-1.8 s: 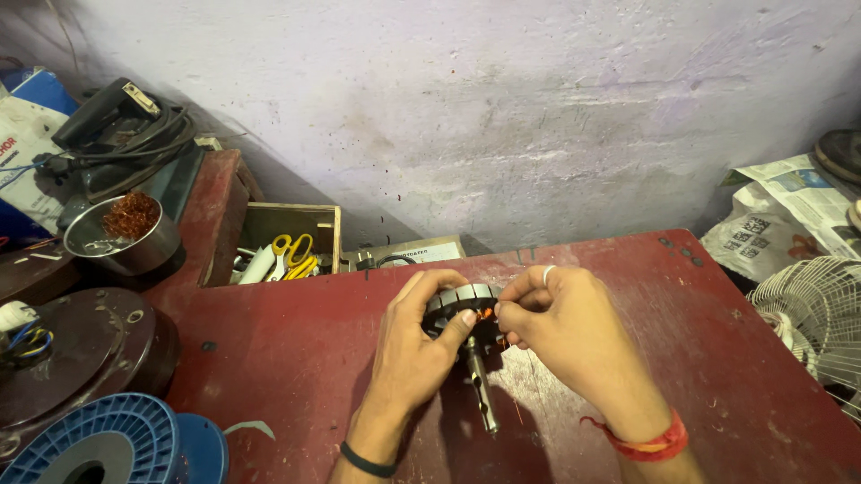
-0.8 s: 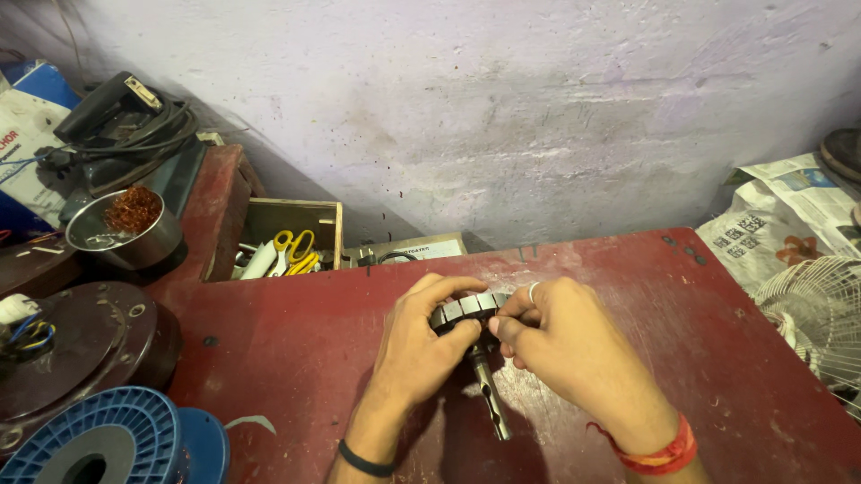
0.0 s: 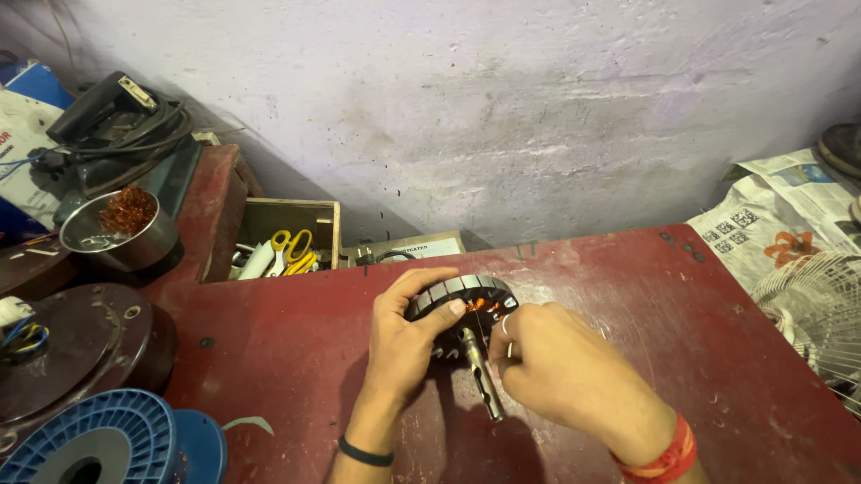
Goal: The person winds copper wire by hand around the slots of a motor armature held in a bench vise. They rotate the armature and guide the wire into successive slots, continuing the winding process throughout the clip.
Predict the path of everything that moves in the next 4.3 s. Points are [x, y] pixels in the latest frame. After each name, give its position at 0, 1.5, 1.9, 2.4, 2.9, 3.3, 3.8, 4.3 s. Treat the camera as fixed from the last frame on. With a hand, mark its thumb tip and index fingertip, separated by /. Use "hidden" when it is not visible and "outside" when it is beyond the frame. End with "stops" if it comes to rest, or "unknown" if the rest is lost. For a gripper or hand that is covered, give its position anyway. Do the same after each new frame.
slotted motor armature with steel shaft: [463, 320] [474, 314] [473, 314] [456, 314] [477, 331] [469, 339] stops
thin copper wire strand: [484, 340] [486, 398] [483, 398] [485, 363] [515, 389] [506, 389] stops
left hand: [462, 306]/[458, 278] [473, 307]/[468, 270] [472, 307]/[467, 274] [458, 306]/[444, 268] [461, 294]/[464, 280] [454, 308]/[484, 269] [443, 313]/[473, 262] [445, 310]/[474, 262]
right hand: [512, 365]/[495, 358] [492, 292]/[485, 269] [489, 298]/[492, 266] [487, 310]/[504, 273] [500, 309]/[490, 319] [496, 326]/[484, 326] [488, 318]/[479, 325] [491, 309]/[487, 324]

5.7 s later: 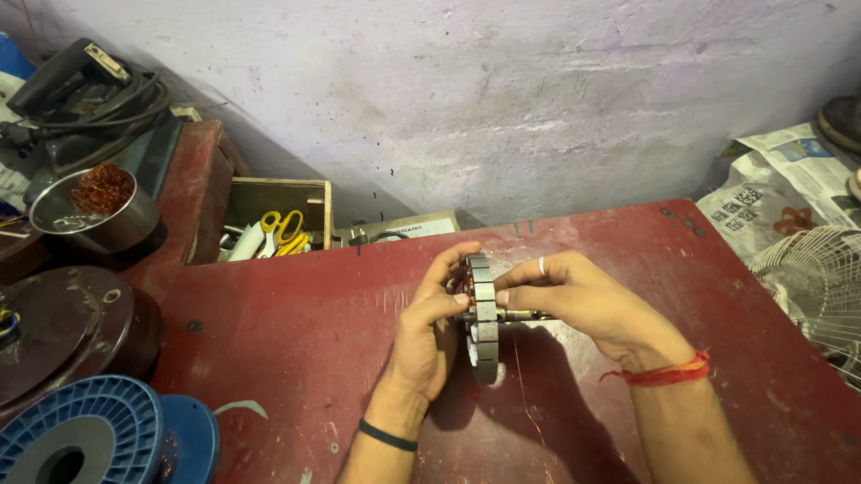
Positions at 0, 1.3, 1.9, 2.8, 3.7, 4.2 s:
right hand: [508, 299]/[493, 295] [508, 298]/[499, 303] [509, 299]/[506, 310] [518, 296]/[508, 301] stops

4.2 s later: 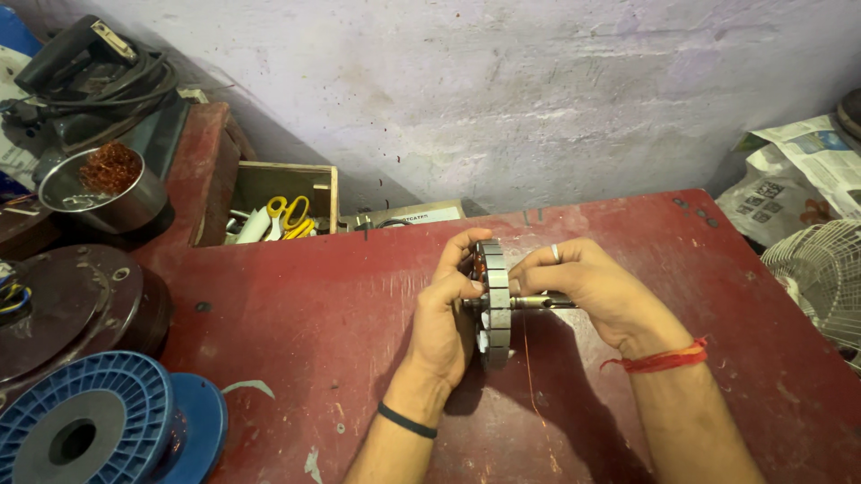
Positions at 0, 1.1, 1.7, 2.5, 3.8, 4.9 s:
slotted motor armature with steel shaft: [494, 302] [483, 307] [484, 305] [456, 286] [483, 289] [486, 291]
thin copper wire strand: [529, 366] [519, 366] [518, 365] [499, 288] [503, 251] [518, 271]
left hand: [474, 287]/[485, 235] [463, 292]/[479, 238] [464, 283]/[481, 235] [430, 238]/[443, 224] [472, 279]/[484, 229] [470, 276]/[484, 245]
right hand: [523, 282]/[515, 287] [516, 280]/[503, 289] [512, 285]/[499, 290] [509, 285]/[504, 299] [511, 238]/[514, 239] [524, 260]/[524, 261]

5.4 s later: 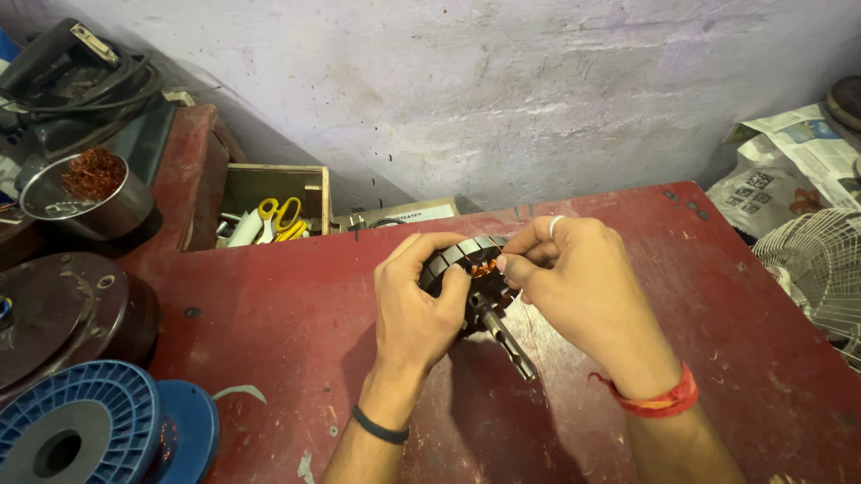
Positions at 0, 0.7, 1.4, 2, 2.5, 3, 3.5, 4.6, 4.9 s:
thin copper wire strand: [500, 268] [491, 270] [492, 301] [488, 308] [484, 307] [481, 306] [480, 307] [474, 322] [471, 315]
left hand: [452, 265]/[459, 245] [466, 274]/[463, 247] [459, 283]/[456, 259] [463, 284]/[465, 256] [463, 281]/[468, 255] [465, 279]/[466, 255] [463, 280]/[467, 257] [476, 272]/[461, 242] [485, 280]/[476, 252]
right hand: [509, 263]/[508, 259] [501, 266]/[501, 264] [496, 296]/[499, 289] [499, 301]/[493, 289] [493, 279]/[475, 261] [491, 274]/[480, 260] [493, 273]/[483, 258] [481, 373]/[481, 371] [485, 315]/[475, 321]

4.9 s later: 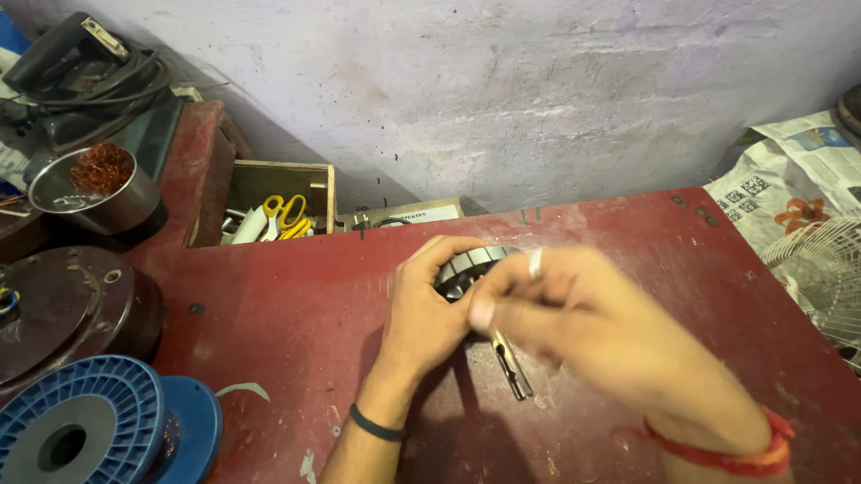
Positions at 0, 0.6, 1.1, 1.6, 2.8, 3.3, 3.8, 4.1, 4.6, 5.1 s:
slotted motor armature with steel shaft: [478, 288] [497, 300] [485, 292] [479, 290] [479, 281] [497, 302] [501, 296] [499, 298] [493, 290] [481, 284]
thin copper wire strand: [479, 316] [515, 257] [522, 277] [510, 277] [481, 317] [521, 254] [528, 256] [535, 278] [525, 301] [475, 314]
left hand: [494, 281]/[484, 253] [509, 295]/[508, 252] [480, 280]/[480, 263] [479, 278]/[475, 258] [478, 274]/[471, 237] [505, 300]/[497, 247] [506, 302]/[515, 253] [502, 306]/[501, 270] [498, 289]/[491, 268] [483, 274]/[473, 250]
right hand: [493, 316]/[483, 322] [517, 236]/[512, 243] [530, 273]/[532, 271] [518, 288]/[519, 290] [488, 366]/[477, 370] [527, 236]/[527, 243] [533, 236]/[534, 241] [544, 265]/[545, 272] [537, 305]/[540, 307] [471, 406]/[467, 408]

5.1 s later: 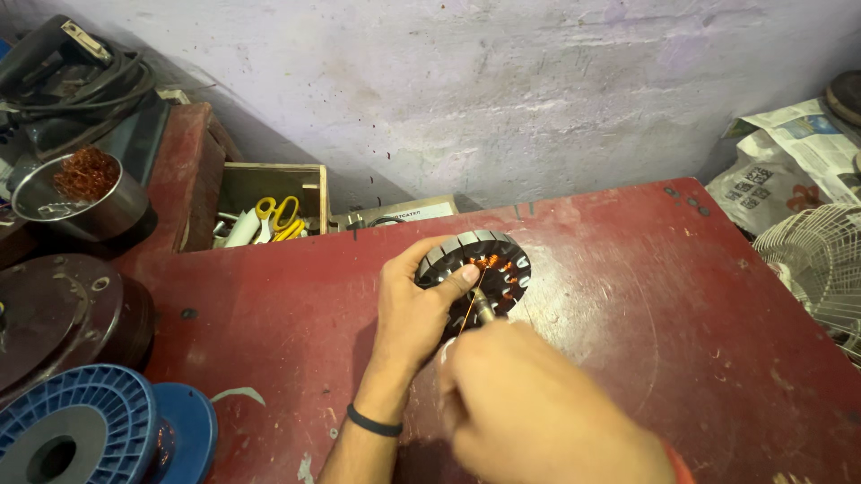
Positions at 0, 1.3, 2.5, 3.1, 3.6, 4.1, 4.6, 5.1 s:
slotted motor armature with steel shaft: [474, 281] [472, 282] [472, 285] [469, 285] [471, 279] [468, 280] [483, 286] [492, 297]
thin copper wire strand: [468, 312] [464, 335] [462, 355] [463, 355] [468, 349] [470, 324] [518, 281] [523, 282]
left hand: [475, 271]/[465, 247] [464, 265]/[457, 250] [463, 263]/[454, 264] [459, 263]/[458, 249] [456, 258]/[458, 246] [481, 262]/[462, 250] [479, 270]/[475, 254] [512, 286]/[489, 264]
right hand: [466, 405]/[462, 406] [490, 258]/[481, 248] [486, 265]/[486, 253] [491, 265]/[487, 258] [493, 256]/[502, 238] [474, 301]/[488, 311] [504, 245]/[498, 251] [506, 248]/[501, 248]

